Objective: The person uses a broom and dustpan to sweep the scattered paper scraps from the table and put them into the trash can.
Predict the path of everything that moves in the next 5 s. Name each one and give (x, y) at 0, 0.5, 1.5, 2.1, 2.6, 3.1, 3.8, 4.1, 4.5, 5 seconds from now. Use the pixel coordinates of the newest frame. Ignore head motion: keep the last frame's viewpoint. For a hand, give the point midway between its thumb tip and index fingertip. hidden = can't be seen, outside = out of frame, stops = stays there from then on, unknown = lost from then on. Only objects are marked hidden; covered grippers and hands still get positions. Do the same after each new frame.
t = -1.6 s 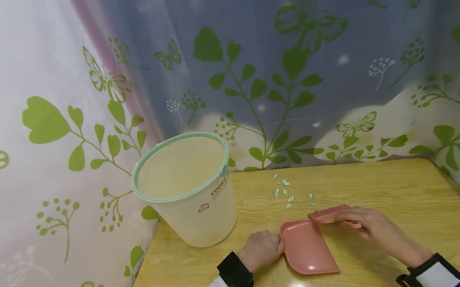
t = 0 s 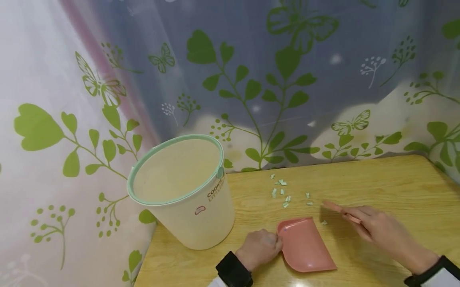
pink hand broom: (337, 209) (333, 213) (323, 205) (333, 213) (339, 198) (331, 213) (320, 234) (308, 231) (314, 188) (328, 208)
pale green paper scrap: (324, 222) (324, 222) (324, 222) (324, 222) (324, 222) (324, 222) (324, 222) (289, 242) stops
pale green paper scrap: (310, 203) (310, 203) hidden (324, 219) (322, 227) (322, 227) (314, 241) (294, 251) stops
pale green paper scrap: (308, 195) (308, 195) (308, 195) (308, 195) (308, 195) (308, 195) (308, 195) (308, 195) (308, 195) (313, 212)
right hand: (339, 213) (332, 212) (326, 205) (339, 213) (341, 201) unknown

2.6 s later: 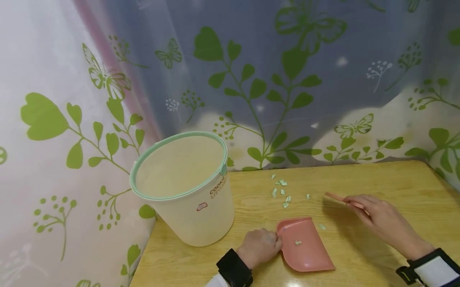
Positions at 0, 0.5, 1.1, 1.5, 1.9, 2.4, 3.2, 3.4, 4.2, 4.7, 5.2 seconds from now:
pink hand broom: (340, 200) (332, 214) (321, 235) (309, 231) (315, 189) (328, 209) (338, 209) (353, 198) (321, 232) (306, 217) (304, 201)
pale green paper scrap: (298, 243) (298, 243) (298, 243) (289, 241) stops
pale green paper scrap: (322, 227) (322, 227) (314, 241) (294, 250) (294, 250) (294, 250) (294, 250) (294, 250) (294, 250) hidden hidden
pale green paper scrap: (308, 196) (308, 196) (308, 196) (308, 196) (308, 196) (313, 213) (326, 230) (326, 230) (306, 243) (295, 251) hidden

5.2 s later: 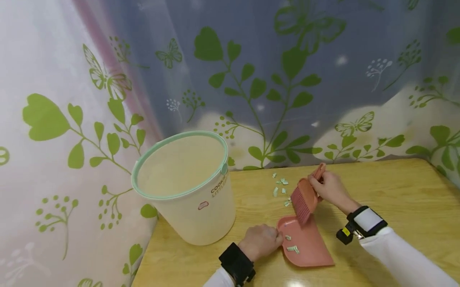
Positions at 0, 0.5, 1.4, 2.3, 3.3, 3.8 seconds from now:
pink hand broom: (305, 199) (329, 189) (333, 193) (337, 199) (342, 205) (319, 226)
pale green paper scrap: hidden hidden (332, 198) (340, 222) (340, 222) (315, 240)
right hand: (306, 178) (332, 171) (332, 190) (335, 198) (335, 206) (310, 211)

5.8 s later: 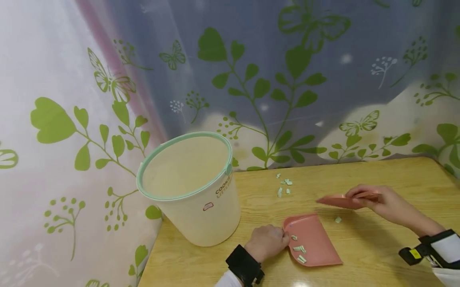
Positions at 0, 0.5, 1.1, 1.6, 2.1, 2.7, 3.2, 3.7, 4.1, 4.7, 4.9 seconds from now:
pink hand broom: (342, 201) (349, 203) (326, 228) (317, 226) (305, 193) (314, 198) (310, 200) (318, 198) (331, 213) (346, 196) (342, 213)
pale green paper scrap: (288, 191) (288, 191) (288, 191) (288, 191) (288, 191) (295, 200) (301, 206) (311, 214) (321, 222) (326, 225) (326, 225)
right hand: (344, 196) (342, 207) (314, 212) (314, 208) (306, 193) (313, 197) (317, 199) (329, 200) (340, 208) (339, 197) (332, 201)

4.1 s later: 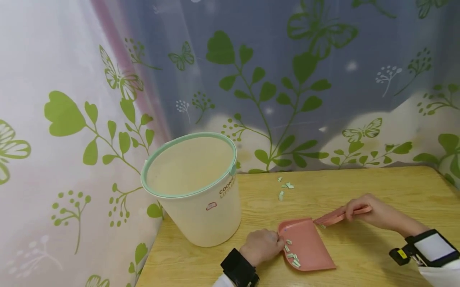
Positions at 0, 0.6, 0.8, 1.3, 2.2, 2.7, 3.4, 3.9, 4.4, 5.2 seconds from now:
pink dustpan: (303, 246) (304, 244) (304, 244) (303, 245) (277, 247) (271, 240) (266, 215) (267, 202) (262, 186) (197, 151)
pink hand broom: (333, 217) (347, 201) (343, 217) (317, 233) (342, 236) (343, 239) (342, 238) stops
pale green paper scrap: (322, 226) (327, 229) (327, 229) (311, 246) (273, 257) (266, 248) (261, 226) (261, 212) (257, 195) (197, 163)
left hand: (276, 239) (277, 238) (277, 238) (277, 238) (253, 245) (245, 237) (235, 219) (233, 206) (225, 190) (171, 167)
right hand: (341, 212) (340, 202) (334, 205) (310, 212) (340, 212) (339, 212) (336, 213) (336, 213) (338, 215) (335, 210)

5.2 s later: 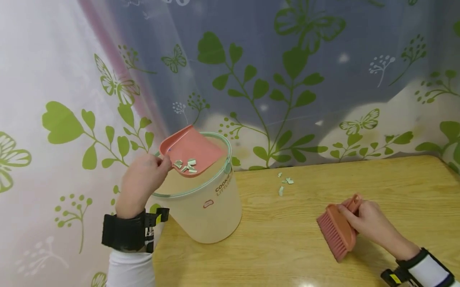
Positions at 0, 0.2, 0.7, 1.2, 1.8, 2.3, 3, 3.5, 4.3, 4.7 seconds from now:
pink dustpan: (191, 151) (189, 159) (191, 165) (194, 164) (191, 157) (183, 140) (273, 213) (291, 243) stops
pink hand broom: (338, 230) (338, 230) (338, 231) (337, 230) (337, 230) (337, 231) (337, 231) (336, 221) (298, 193) (296, 184)
left hand: (166, 167) (166, 172) (172, 173) (176, 171) (174, 166) (166, 162) (246, 209) (264, 232) stops
right hand: (333, 204) (333, 203) (333, 205) (332, 205) (333, 206) (333, 206) (333, 204) (330, 200) (306, 198) (307, 191)

